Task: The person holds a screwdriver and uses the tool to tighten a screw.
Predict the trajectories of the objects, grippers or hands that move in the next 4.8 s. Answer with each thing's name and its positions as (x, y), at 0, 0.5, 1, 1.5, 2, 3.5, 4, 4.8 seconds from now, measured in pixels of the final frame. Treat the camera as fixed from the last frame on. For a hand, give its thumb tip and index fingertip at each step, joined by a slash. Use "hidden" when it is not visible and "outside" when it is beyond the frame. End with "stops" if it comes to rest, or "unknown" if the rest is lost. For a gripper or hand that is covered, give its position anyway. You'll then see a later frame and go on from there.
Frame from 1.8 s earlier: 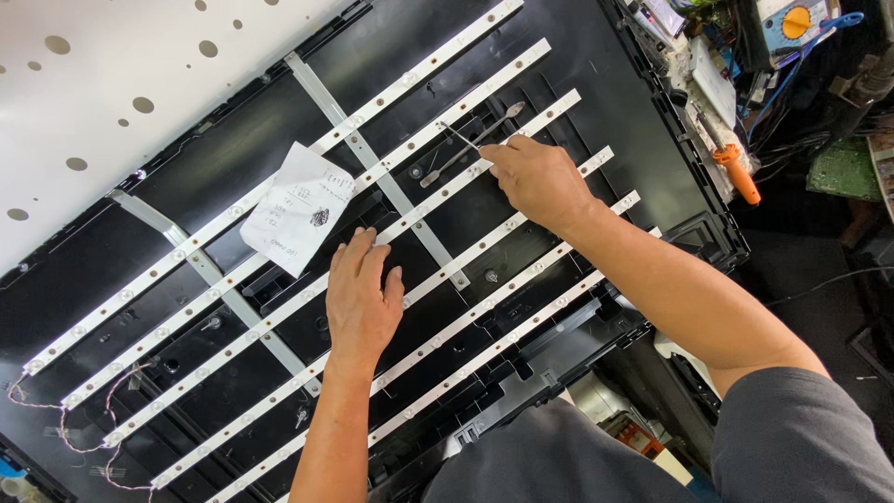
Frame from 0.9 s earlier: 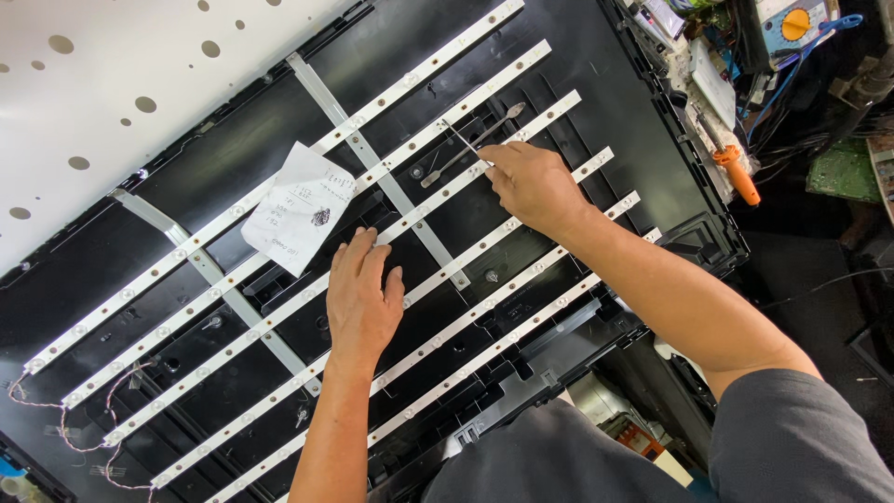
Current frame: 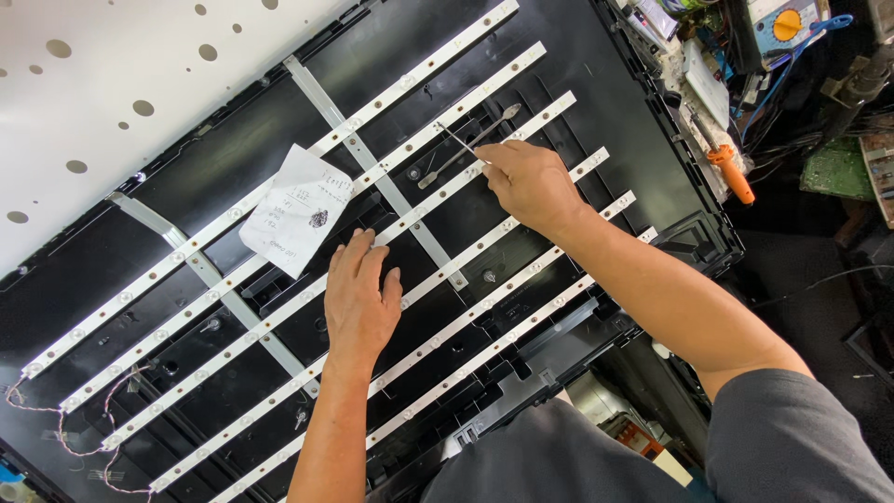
green-handled screwdriver: (497, 172) (497, 175) (494, 175) (492, 173) (503, 167) (562, 217) (547, 246) (417, 280)
left hand: (397, 265)/(387, 248) (396, 265)/(386, 249) (396, 265)/(385, 248) (397, 266)/(385, 249) (398, 259)/(388, 244) (315, 275)/(283, 252) (372, 293)/(363, 302) (376, 290)/(368, 285)
right hand: (488, 166)/(477, 153) (485, 169)/(475, 155) (487, 168)/(474, 154) (486, 167)/(472, 154) (501, 163)/(489, 147) (562, 215)/(560, 202) (545, 248)/(542, 238) (398, 282)/(391, 276)

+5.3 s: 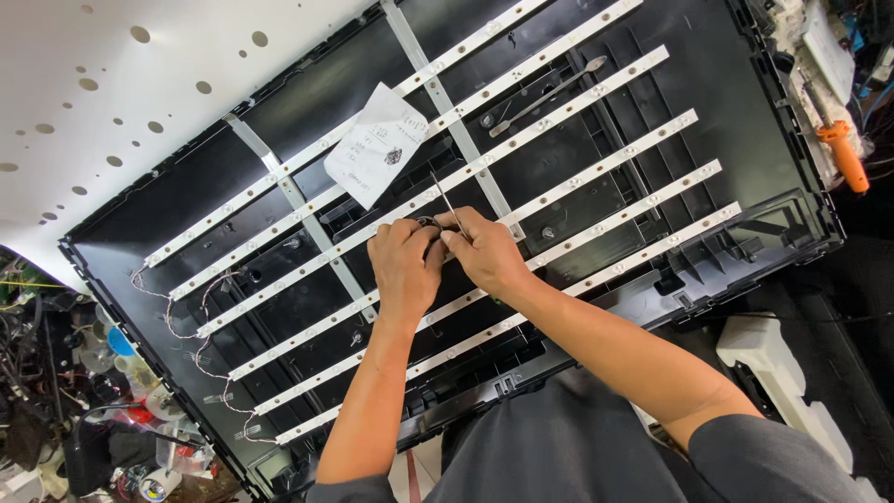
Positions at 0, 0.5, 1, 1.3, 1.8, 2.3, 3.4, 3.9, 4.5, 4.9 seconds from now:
green-handled screwdriver: (464, 231) (476, 228) (520, 193) (530, 172) (525, 156) (523, 152) (546, 151) (545, 152) (543, 148) (521, 155)
small clear LED lens: hidden (439, 225) (478, 179) (488, 172) (481, 154) (479, 151) (504, 150) (502, 151) (499, 142) (483, 159)
left hand: (443, 234)/(435, 239) (430, 220)/(435, 216) (477, 178)/(478, 169) (490, 171)/(492, 160) (482, 158)/(482, 144) (481, 158)/(479, 142) (447, 147)/(464, 99) (432, 139)/(443, 91) (471, 132)/(470, 111) (488, 159)/(482, 152)
right hand: (444, 230)/(437, 219) (449, 231)/(444, 223) (483, 186)/(478, 184) (491, 173)/(486, 169) (488, 154)/(481, 152) (491, 149)/(483, 148) (514, 146)/(506, 146) (514, 147)/(506, 145) (510, 140)/(503, 141) (491, 157)/(483, 160)

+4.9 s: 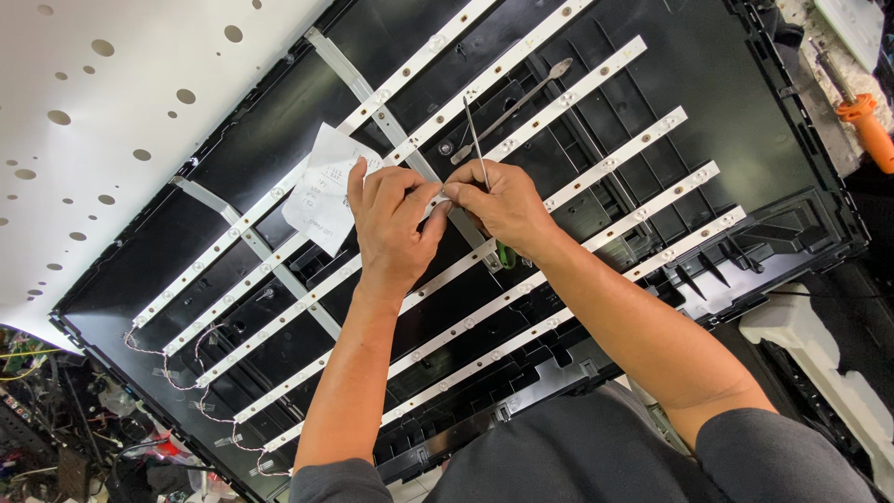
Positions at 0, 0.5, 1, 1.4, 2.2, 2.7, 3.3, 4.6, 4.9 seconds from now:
green-handled screwdriver: (486, 182) (504, 180) (521, 173) (520, 174) (520, 174) (519, 174) (519, 176) (539, 194) (553, 219)
small clear LED lens: (443, 193) (415, 156) (412, 144) (412, 143) (409, 145) (410, 145) (408, 147) (413, 141) (413, 141)
left hand: (447, 195)/(439, 188) (423, 155)/(412, 152) (418, 147)/(408, 139) (418, 147)/(409, 139) (414, 151)/(409, 136) (415, 147)/(411, 141) (416, 146)/(414, 144) (390, 274)/(386, 274) (397, 269)/(388, 275)
right hand: (453, 189)/(445, 192) (470, 175)/(461, 176) (483, 169)/(477, 168) (482, 171)/(475, 170) (483, 174)/(478, 173) (481, 176)/(476, 175) (481, 177)/(476, 174) (497, 199)/(492, 196) (508, 224)/(503, 218)

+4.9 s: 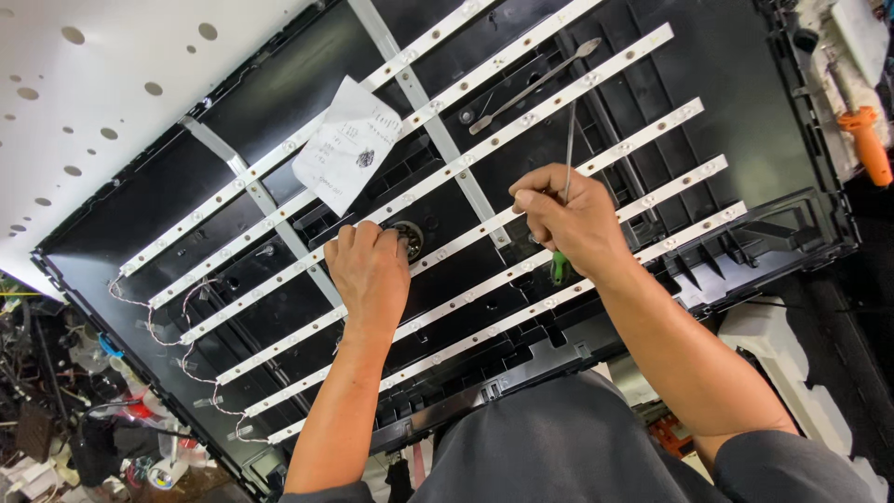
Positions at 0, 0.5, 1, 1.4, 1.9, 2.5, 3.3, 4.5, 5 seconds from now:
green-handled screwdriver: (567, 193) (537, 217) (597, 135) (596, 121) (579, 106) (592, 98) (603, 124) stops
small clear LED lens: hidden (487, 228) (541, 131) (542, 118) (532, 118) (505, 83) (492, 68) (486, 72) (494, 64)
left hand: (402, 237)/(392, 242) (482, 227)/(478, 225) (540, 137)/(536, 123) (543, 120)/(545, 107) (534, 117)/(537, 109) (509, 82)/(502, 78) (493, 73)/(485, 62) (487, 80)/(482, 50) (491, 68)/(490, 60)
right hand: (522, 194)/(518, 189) (499, 210)/(489, 218) (547, 132)/(544, 126) (545, 123)/(543, 112) (534, 120)/(534, 107) (558, 97)/(555, 76) (568, 129)/(564, 110) stops

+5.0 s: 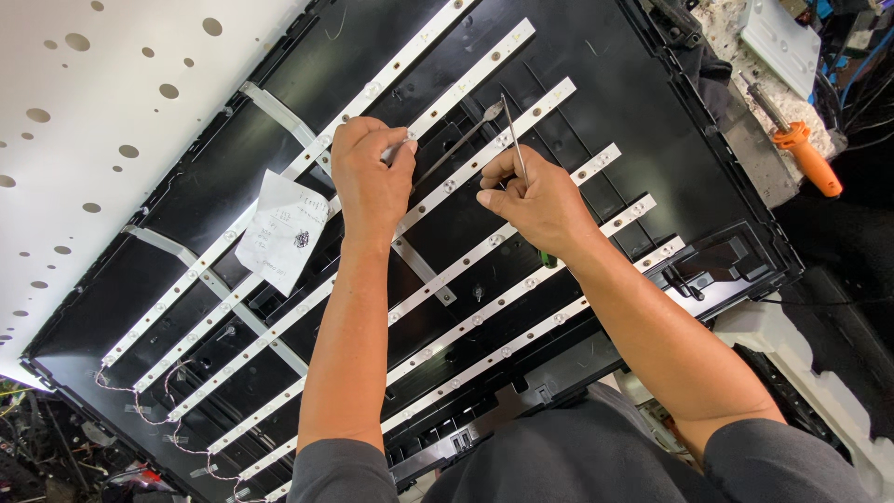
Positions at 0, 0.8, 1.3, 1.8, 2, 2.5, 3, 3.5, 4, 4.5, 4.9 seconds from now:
green-handled screwdriver: (525, 179) (576, 214) (607, 274) (571, 282) (568, 272) (485, 238) (383, 249) (384, 255) (441, 262) (612, 103) (616, 97)
white paper slip with glue blob: (282, 232) (282, 232) (282, 232) (282, 232) (282, 232) (282, 232) (279, 230) (291, 216) (287, 226) (283, 245) (283, 245)
left hand: (407, 140)/(404, 133) (395, 177)/(372, 138) (326, 292)/(325, 291) (357, 295)/(344, 297) (347, 286)/(345, 292) (340, 302)/(336, 299) (278, 269)/(289, 264) (305, 263)/(312, 251) (291, 273)/(294, 266) (331, 299)/(332, 291) (440, 325)/(445, 316)
right hand: (490, 192)/(487, 173) (524, 224)/(528, 214) (560, 277)/(556, 270) (526, 290)/(525, 276) (530, 277)/(533, 255) (458, 243)/(456, 210) (373, 250)/(344, 238) (372, 252)/(346, 243) (424, 259)/(402, 233) (610, 99)/(586, 70) (608, 91)/(582, 67)

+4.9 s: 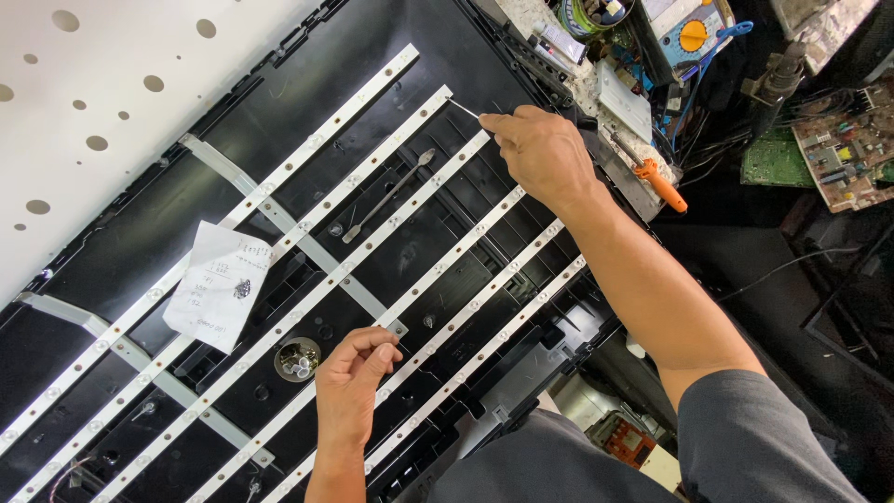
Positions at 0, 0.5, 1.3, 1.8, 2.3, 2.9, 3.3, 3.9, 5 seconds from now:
left hand: (391, 348)/(395, 340) (405, 350)/(404, 341) (406, 349)/(405, 341) (406, 350)/(404, 340) (413, 350)/(412, 342) (413, 350)/(412, 342) (412, 349)/(413, 341) stops

